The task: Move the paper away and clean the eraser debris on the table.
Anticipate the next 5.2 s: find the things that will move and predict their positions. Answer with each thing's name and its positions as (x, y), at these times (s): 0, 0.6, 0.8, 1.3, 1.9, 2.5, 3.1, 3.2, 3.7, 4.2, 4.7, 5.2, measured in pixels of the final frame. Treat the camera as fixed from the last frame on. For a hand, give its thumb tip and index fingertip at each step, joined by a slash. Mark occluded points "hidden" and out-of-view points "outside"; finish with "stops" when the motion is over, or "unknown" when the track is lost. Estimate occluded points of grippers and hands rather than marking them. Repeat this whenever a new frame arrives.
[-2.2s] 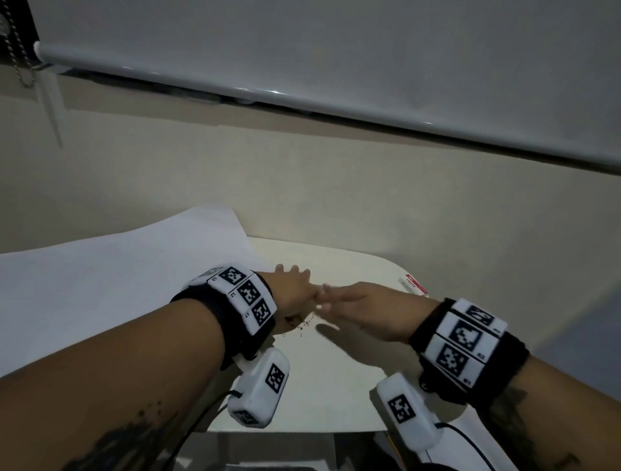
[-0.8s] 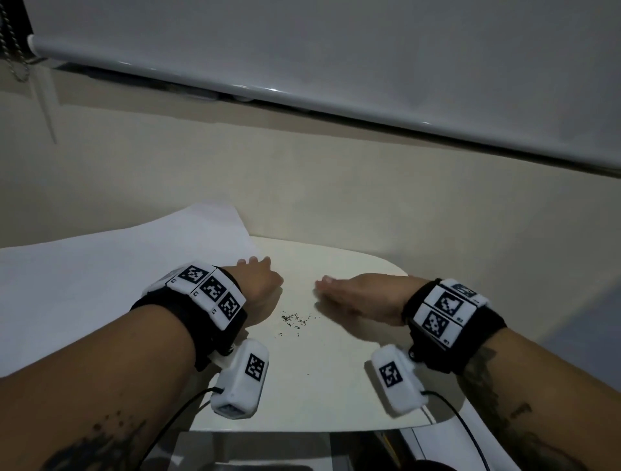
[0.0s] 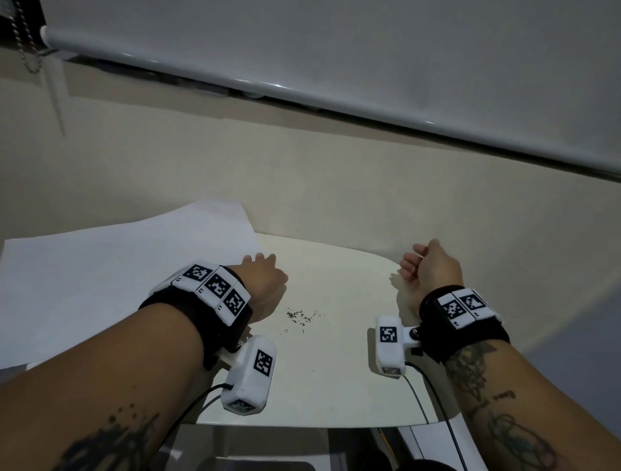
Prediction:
dark eraser debris: (300, 317) (300, 317) (300, 317) (300, 317) (300, 317) (300, 317) (307, 322) (307, 322) (306, 324) (307, 324) (312, 331) (318, 339)
left hand: (274, 278)/(267, 265) (279, 276)/(270, 280) (279, 280)/(268, 281) (269, 256)/(260, 241) (312, 252)/(333, 284) (274, 243)/(276, 249) (316, 325)/(302, 288) (321, 330)/(315, 293) (318, 291)/(317, 253) (329, 296)/(340, 279) (326, 331)/(324, 300) (314, 314)/(309, 291)
right hand: (430, 244)/(411, 249) (393, 257)/(376, 270) (377, 264)/(355, 277) (406, 285)/(380, 292) (347, 256)/(316, 265) (323, 282)/(328, 265) (303, 363)/(323, 315) (327, 347)/(339, 297) (359, 329)/(367, 293) (357, 325)/(366, 287) (331, 330)/(339, 290) (383, 352)/(397, 315)

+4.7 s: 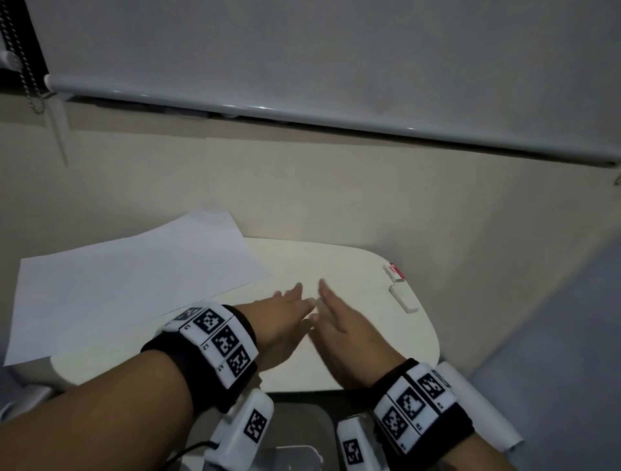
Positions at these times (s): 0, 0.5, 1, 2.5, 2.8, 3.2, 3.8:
left hand: (307, 313)/(306, 289) (293, 297)/(291, 281) (284, 307)/(279, 285) (277, 306)/(250, 270) (297, 315)/(274, 281) (252, 246)/(281, 258) (276, 326)/(308, 349)
right hand: (310, 310)/(317, 278) (356, 326)/(369, 295) (360, 318)/(379, 292) (318, 301)/(327, 277) (305, 307)/(313, 285) (260, 295)/(259, 261) (258, 414)/(249, 357)

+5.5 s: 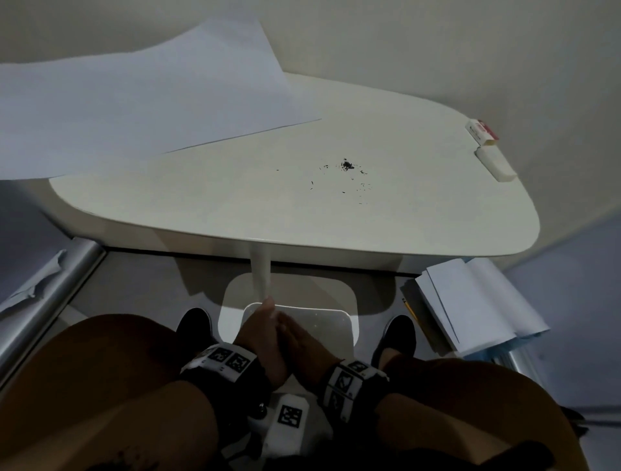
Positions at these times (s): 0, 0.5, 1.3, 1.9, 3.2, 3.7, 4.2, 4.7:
white plastic waste bin: (312, 342) (318, 341) (331, 338) (301, 433) hidden hidden hidden hidden

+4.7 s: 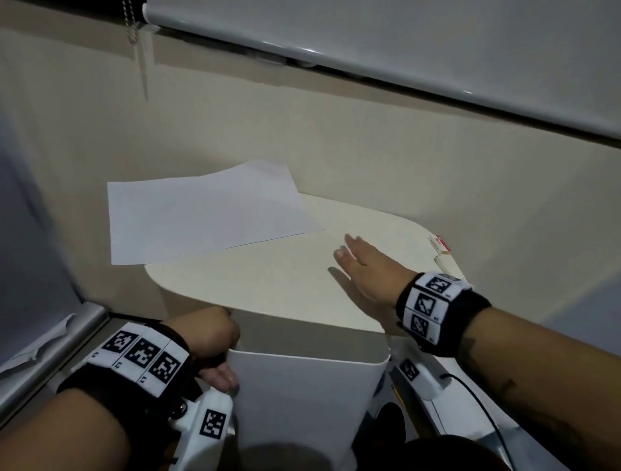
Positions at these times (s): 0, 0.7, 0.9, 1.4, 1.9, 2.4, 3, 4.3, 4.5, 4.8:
white plastic waste bin: (306, 379) (290, 378) (287, 381) (285, 384) (294, 387) (310, 384) (308, 388) (308, 378) (308, 378) (303, 386)
left hand: (224, 345)/(230, 357) (210, 339)/(213, 346) (209, 342)/(210, 354) (206, 343)/(213, 357) (212, 351)/(221, 366) (224, 348)/(231, 364) (227, 347)/(236, 356) (223, 341)/(231, 346) (223, 341)/(229, 348) (221, 340)/(226, 350)
right hand: (335, 255)/(343, 240) (295, 271)/(297, 246) (285, 305)/(263, 284) (284, 335)/(268, 302) (297, 328)/(274, 319) (342, 287)/(352, 261) (318, 343)/(296, 298) (345, 228)/(351, 226) (326, 252)/(338, 233) (295, 333)/(273, 307)

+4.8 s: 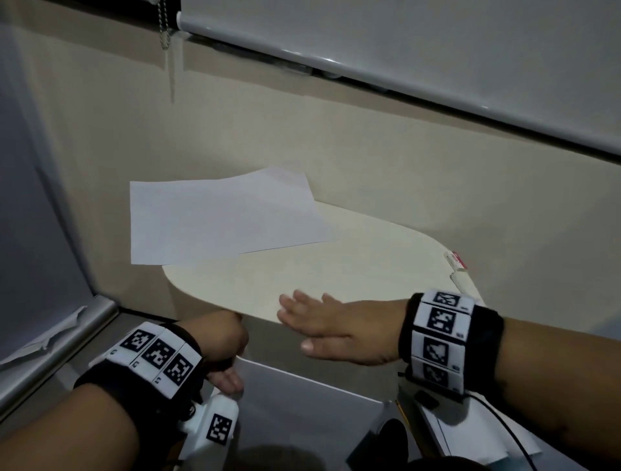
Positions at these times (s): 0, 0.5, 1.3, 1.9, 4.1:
white plastic waste bin: (310, 398) (300, 400) (317, 412) (295, 404) (289, 429)
left hand: (231, 345)/(235, 355) (225, 351)/(236, 355) (237, 367)/(240, 373) (218, 359)/(223, 370) (252, 405)/(249, 406)
right hand: (307, 344)/(284, 316) (320, 372)/(299, 340) (342, 356)/(349, 308) (297, 379)/(282, 366) (331, 429)/(344, 436)

